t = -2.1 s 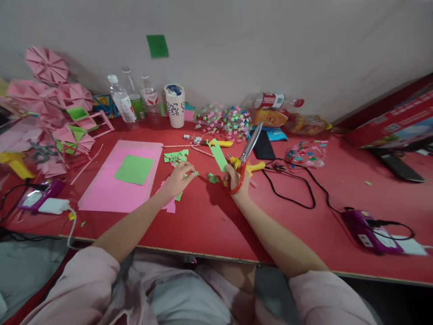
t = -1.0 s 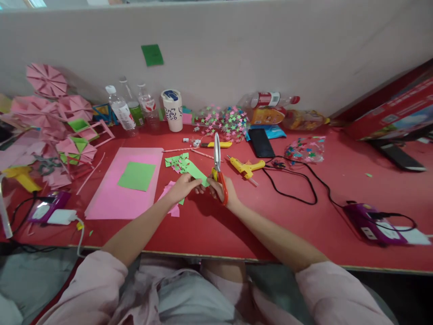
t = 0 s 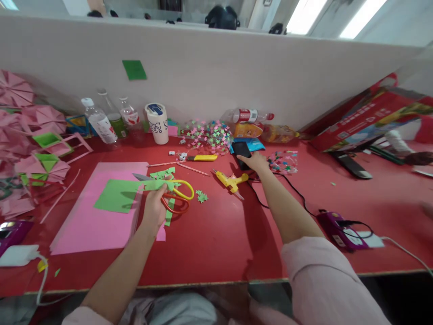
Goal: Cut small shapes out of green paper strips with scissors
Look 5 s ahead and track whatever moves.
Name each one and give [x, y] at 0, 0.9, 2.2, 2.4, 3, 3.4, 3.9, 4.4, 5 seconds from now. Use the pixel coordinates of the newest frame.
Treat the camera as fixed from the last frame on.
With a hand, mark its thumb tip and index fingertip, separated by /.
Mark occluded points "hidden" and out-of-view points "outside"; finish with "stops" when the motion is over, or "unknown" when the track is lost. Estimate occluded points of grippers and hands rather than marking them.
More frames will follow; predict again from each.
scissors with red and yellow handles: [166, 188] [169, 190] [166, 187] [166, 188] [164, 187] [172, 190] [199, 188] [202, 189] [205, 186]
long green paper strip with star cutouts: [156, 185] [158, 187] [157, 185] [157, 185] [158, 186] [167, 189] [176, 191] [176, 192] [178, 188]
left hand: [168, 184]/[169, 183] [172, 188]/[170, 190] [170, 185]/[168, 193] [169, 186]/[168, 192] [168, 185]/[171, 182] [179, 189]/[182, 178] [183, 191]/[181, 199] [184, 198]/[182, 204] [185, 200]/[182, 202]
right hand: [238, 155]/[251, 154] [238, 165]/[251, 154] [243, 161]/[245, 158] unknown

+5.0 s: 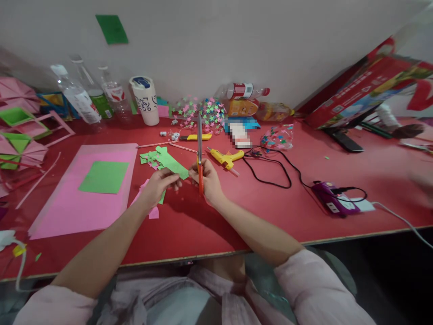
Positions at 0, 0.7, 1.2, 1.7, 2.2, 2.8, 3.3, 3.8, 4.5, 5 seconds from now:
scissors with red and yellow handles: [200, 160] [199, 162] [191, 167] [182, 180] [183, 181] [184, 181] [183, 181] [183, 181] stops
long green paper strip with star cutouts: [172, 163] [172, 166] [146, 153] [133, 148] [135, 145] [134, 144] [134, 143] [134, 143] [132, 146] [130, 160]
left hand: [179, 175]/[177, 178] [182, 177]/[183, 181] [162, 161]/[160, 165] [153, 157]/[153, 160] [152, 158]/[151, 159] [152, 157]/[153, 159] [153, 157]/[152, 161] [153, 157]/[153, 160] [149, 155]/[148, 163] [154, 158]/[157, 170]
right hand: [188, 170]/[196, 168] [187, 170]/[195, 169] [181, 175]/[191, 177] [173, 188]/[190, 191] [174, 187]/[189, 193] [174, 189]/[188, 193] [173, 189]/[189, 192] [173, 187]/[191, 192] [175, 185]/[187, 192] [174, 184]/[184, 194]

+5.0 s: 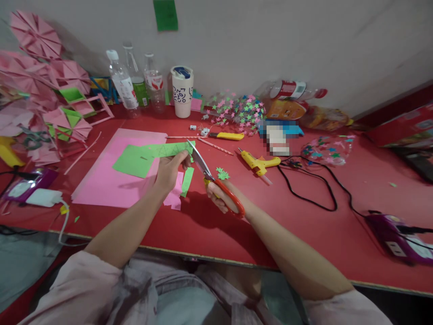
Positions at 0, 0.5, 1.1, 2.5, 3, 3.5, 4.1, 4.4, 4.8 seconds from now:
long green paper strip with star cutouts: [164, 150] [166, 146] [166, 142] [168, 152] [168, 146] [176, 129] [187, 123] stops
left hand: [187, 151]/[188, 164] [184, 152]/[185, 164] [181, 153]/[178, 164] [186, 150]/[187, 165] [184, 151]/[185, 164] [179, 143]/[178, 152] [182, 148]/[182, 153] stops

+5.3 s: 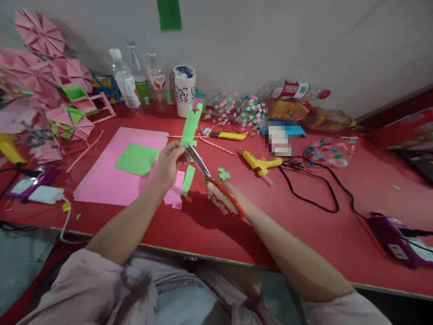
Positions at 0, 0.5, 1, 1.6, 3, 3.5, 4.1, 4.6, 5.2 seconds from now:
long green paper strip with star cutouts: [191, 125] [192, 125] [192, 126] [191, 126] [180, 128] [179, 130] [181, 127] [196, 123] [203, 139]

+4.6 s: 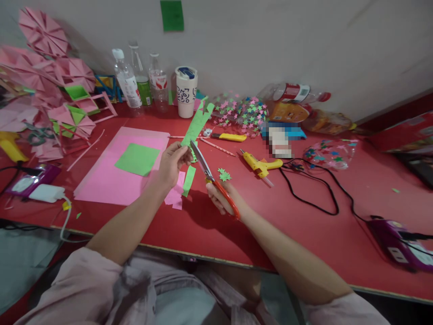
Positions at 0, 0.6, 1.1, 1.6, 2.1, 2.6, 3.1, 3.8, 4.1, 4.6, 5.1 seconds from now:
long green paper strip with star cutouts: [198, 124] [204, 140] [204, 143] [204, 143] [204, 144] [203, 147] [203, 148] [200, 127] [200, 129] stops

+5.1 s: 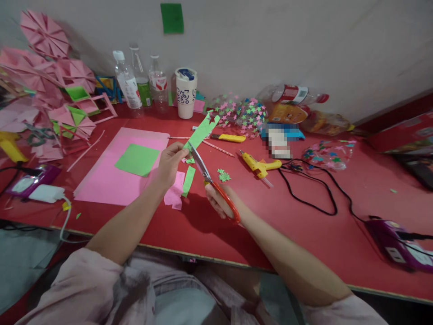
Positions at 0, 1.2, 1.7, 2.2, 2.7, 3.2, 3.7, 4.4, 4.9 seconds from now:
long green paper strip with star cutouts: [202, 132] [188, 154] stops
left hand: [187, 150]/[186, 155] [181, 145]/[181, 148] [181, 145]/[179, 152] [180, 146]/[179, 152] [180, 145]/[179, 150] [180, 146]/[181, 151] stops

